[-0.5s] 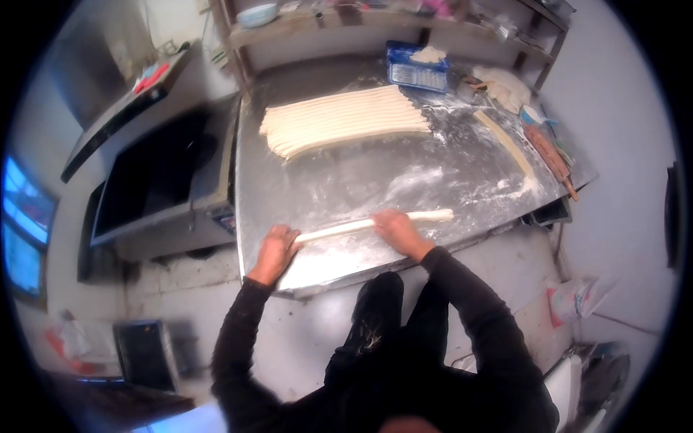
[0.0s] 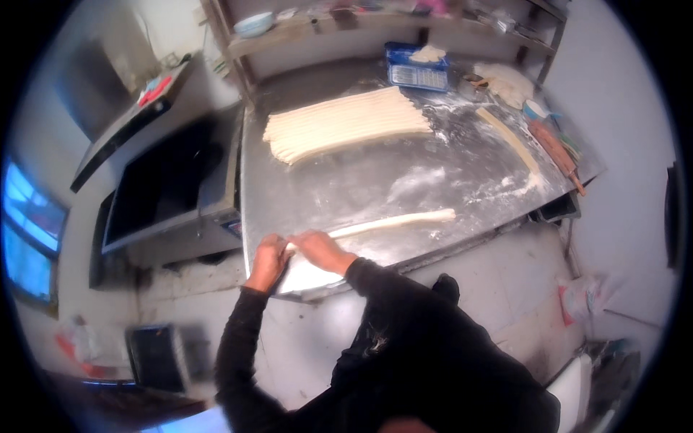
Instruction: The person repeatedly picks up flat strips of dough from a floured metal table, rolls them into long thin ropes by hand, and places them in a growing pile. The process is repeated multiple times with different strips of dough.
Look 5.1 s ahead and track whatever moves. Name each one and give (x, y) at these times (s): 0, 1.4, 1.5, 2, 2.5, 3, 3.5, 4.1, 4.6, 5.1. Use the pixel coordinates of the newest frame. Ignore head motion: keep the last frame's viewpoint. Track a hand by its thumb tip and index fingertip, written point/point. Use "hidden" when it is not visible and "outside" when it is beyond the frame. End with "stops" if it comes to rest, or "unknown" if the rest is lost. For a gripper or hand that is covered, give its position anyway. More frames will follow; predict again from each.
long thin dough rope: (366, 226) (402, 227) (406, 224) (400, 225) (371, 150) (355, 110) (350, 105) (356, 95) stops
left hand: (291, 253)/(289, 246) (413, 225)/(412, 216) (430, 221)/(431, 212) (362, 239)/(358, 229) (300, 173)/(295, 169) (299, 177)/(290, 164) (309, 176)/(298, 150) (375, 162)/(357, 134) (299, 172)/(273, 148) (284, 138)/(268, 144)
right hand: (303, 247)/(294, 238) (443, 221)/(440, 210) (448, 220)/(445, 210) (451, 212)/(450, 207) (432, 150)/(432, 146) (431, 147)/(433, 134) (432, 153)/(432, 137) (398, 157)/(396, 131) (430, 154)/(427, 128) (430, 154)/(427, 128)

